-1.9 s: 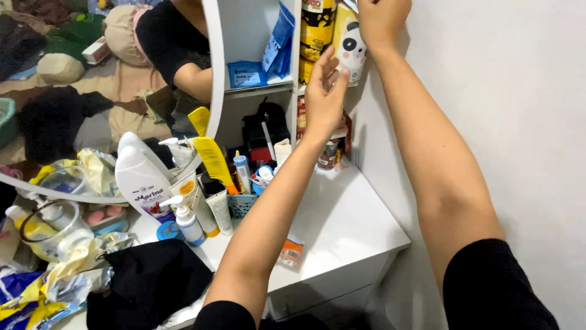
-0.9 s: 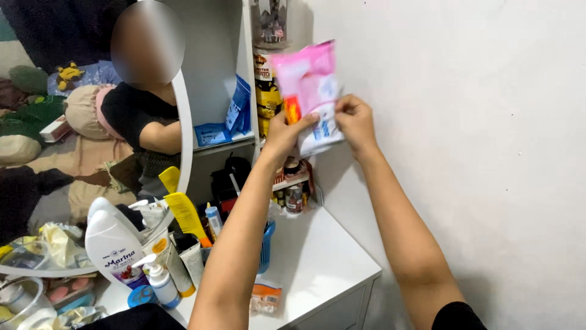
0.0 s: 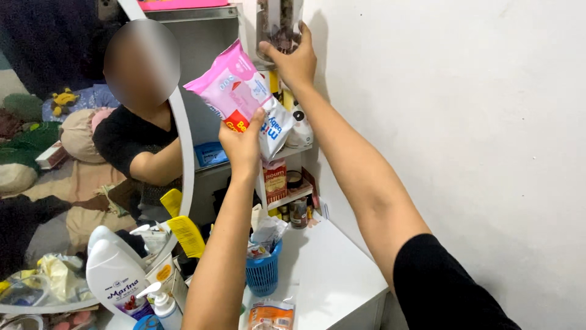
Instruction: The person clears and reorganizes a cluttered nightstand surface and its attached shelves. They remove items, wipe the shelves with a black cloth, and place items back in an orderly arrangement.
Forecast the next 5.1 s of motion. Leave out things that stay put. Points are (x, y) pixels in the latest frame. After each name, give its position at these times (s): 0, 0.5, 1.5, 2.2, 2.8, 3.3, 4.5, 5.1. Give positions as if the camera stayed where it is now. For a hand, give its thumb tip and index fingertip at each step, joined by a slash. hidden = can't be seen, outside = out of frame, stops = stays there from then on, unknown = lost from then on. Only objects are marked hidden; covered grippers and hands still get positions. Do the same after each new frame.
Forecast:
pink and white baby wipes pack: (242, 99) (275, 108) (256, 129) (314, 250) (339, 288) stops
clear ribboned jar of dried flowers: (279, 23) (323, 93) (291, 126) (339, 247) (313, 250) (321, 246) stops
yellow and white panda tin: (297, 124) (311, 116) (328, 107) (366, 235) (364, 240) stops
tall yellow potato chip can: (270, 81) (270, 81) (270, 81) (270, 81) (270, 81) (280, 93) (287, 274) (289, 265)
left hand: (260, 111)/(243, 104) (280, 117)/(278, 112) (303, 141)/(280, 135) (343, 254)/(329, 253) (320, 246)/(289, 247) (281, 148)/(268, 132) (300, 275)/(257, 248) (306, 269)/(237, 242)
right hand: (262, 47)/(302, 24) (313, 139)/(328, 104) (313, 113)/(344, 86) (350, 239)/(369, 205) (321, 190)/(327, 156) (272, 125)/(298, 93) (312, 277)/(291, 235) (270, 117)/(257, 93)

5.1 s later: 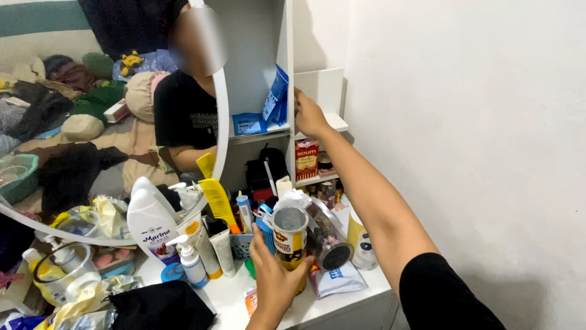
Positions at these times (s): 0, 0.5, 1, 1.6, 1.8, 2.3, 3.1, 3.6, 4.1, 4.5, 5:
small dark brown cosmetic tube: hidden (307, 113) (338, 166) (344, 191) (345, 199) (350, 218) stops
black cloth with frayed edge: (163, 307) (163, 307) (163, 307) (163, 307) (163, 307) (186, 259) (321, 156) (156, 279) (176, 300) (176, 281) (176, 281)
black cloth: hidden hidden hidden outside outside outside outside outside outside (159, 325) (357, 144)
left hand: (310, 256)/(251, 220) (302, 129)/(292, 111) (340, 174)/(341, 160) (277, 210)/(279, 196) (214, 278)/(195, 260) (182, 256)/(159, 258) (244, 220)/(237, 202) (141, 294)/(126, 287) outside (165, 290)/(139, 278) (293, 150)/(290, 136)
right hand: (299, 109)/(290, 84) (312, 110)/(324, 93) (340, 167)/(344, 157) (342, 220)/(334, 207) (338, 228)/(335, 212) (336, 189)/(336, 181) (328, 162)/(326, 146) (167, 278)/(159, 264) (193, 273)/(180, 263) (177, 300)/(153, 284) (365, 140)/(361, 131)

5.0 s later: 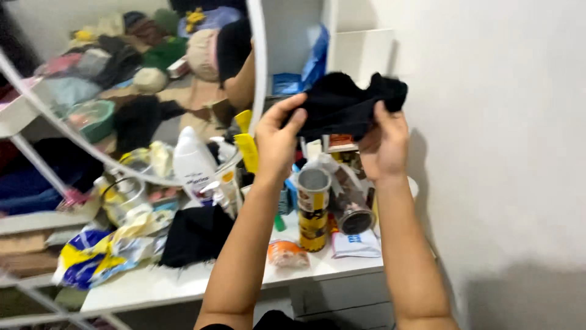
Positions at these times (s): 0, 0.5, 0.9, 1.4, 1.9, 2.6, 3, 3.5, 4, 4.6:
black cloth: (348, 105) (344, 2) (339, 68) (335, 75) (346, 83) (356, 82) (368, 82) (359, 105) (341, 82) (347, 46)
bunch of blue sachets: (316, 60) (316, 60) (316, 60) (316, 60) (288, 45) (275, 46) (277, 77) stops
left hand: (303, 113)/(302, 98) (326, 62)/(323, 36) (333, 59)/(333, 29) (320, 83)/(326, 67) (319, 82)/(290, 52) (303, 80)/(296, 71) (314, 69)/(308, 56) (323, 80)/(321, 59) (323, 85)/(322, 68) (324, 85)/(321, 69)
right hand: (380, 109)/(379, 99) outside (346, 69)/(337, 69) (341, 89)/(338, 86) (342, 82)/(344, 76) (342, 87)/(338, 77) (350, 85)/(357, 82) (351, 90)/(351, 89) (347, 90)/(340, 83) (337, 59)/(333, 40)

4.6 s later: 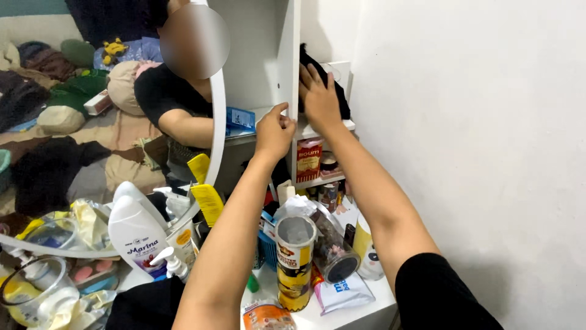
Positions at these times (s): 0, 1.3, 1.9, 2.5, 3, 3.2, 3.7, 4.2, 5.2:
black cloth: (322, 84) (348, 97) (319, 109) (328, 115) (353, 144) (317, 135) (337, 109) (326, 115) (339, 120)
right hand: (303, 94)/(296, 74) (340, 87)/(341, 80) (307, 122)/(302, 119) (307, 119)/(306, 114) (337, 121)/(336, 120) (304, 140)/(305, 126) (317, 110)/(315, 108) (310, 115)/(304, 110) (324, 119)/(319, 117)

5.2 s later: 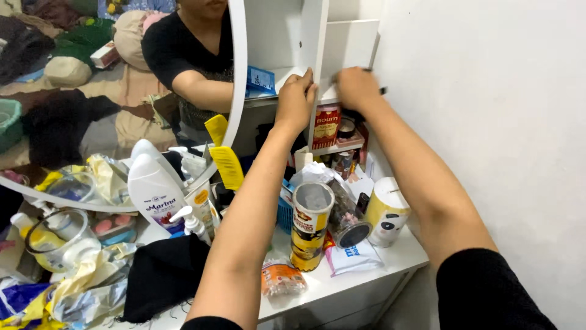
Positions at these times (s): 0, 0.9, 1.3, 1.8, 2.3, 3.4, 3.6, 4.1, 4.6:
yellow and white panda tin: (389, 213) (389, 213) (389, 213) (389, 213) (389, 213) (389, 213) (389, 213) (396, 227) (399, 219)
black cloth: (363, 87) (361, 97) (365, 96) (389, 83) (344, 84) (384, 121) (341, 215) (252, 285) (310, 270)
left hand: (314, 84)/(311, 65) (313, 84)/(310, 67) (315, 86)/(312, 68) (313, 86)/(309, 69) (314, 86)/(312, 69) (329, 117)/(327, 83) (343, 181)/(331, 115) (267, 237)/(257, 201) (329, 246)/(293, 212)
right hand: (347, 84)/(341, 82) (343, 83)/(338, 81) (343, 85)/(338, 84) (366, 66)/(367, 65) (319, 83)/(322, 75) (366, 102)/(384, 89) (344, 139)/(339, 127) (385, 215)/(414, 188) (377, 218)/(416, 194)

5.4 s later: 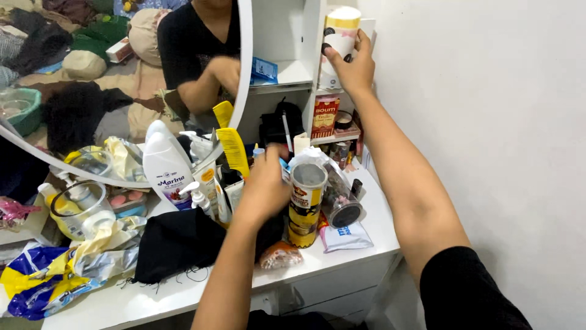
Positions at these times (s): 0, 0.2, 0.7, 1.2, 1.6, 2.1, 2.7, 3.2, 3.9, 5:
clear ribboned jar of dried flowers: (338, 195) (338, 195) (336, 185) (401, 63) (364, 10) (368, 33) (365, 35) (364, 38) (359, 52) (359, 52)
yellow and white panda tin: (338, 48) (334, 46) (331, 47) (331, 47) (331, 47) (329, 36) (329, 38) (329, 38) (325, 54) (325, 54)
tall yellow potato chip can: (306, 204) (306, 204) (306, 204) (306, 204) (306, 204) (306, 204) (306, 204) (306, 204) (298, 201) (349, 193)
black cloth: (271, 229) (271, 229) (271, 229) (271, 229) (271, 229) (271, 229) (271, 229) (271, 229) (271, 229) (255, 239)
left hand: (294, 179)/(282, 151) (319, 90)/(322, 68) (328, 112)/(332, 96) (362, 95)/(354, 76) (341, 20)/outside (327, 65)/(334, 37) (319, 73)/(327, 44) (314, 85)/(319, 56) (310, 200)/(305, 158) (247, 212)/(247, 215)
right hand: (327, 52)/(360, 30) (331, 75)/(351, 40) (326, 204)/(347, 155) (365, 112)/(427, 72) (358, 24)/outside (346, 67)/(385, 40) (346, 74)/(390, 37) (351, 84)/(387, 38) (287, 221)/(312, 187) (336, 200)/(365, 181)

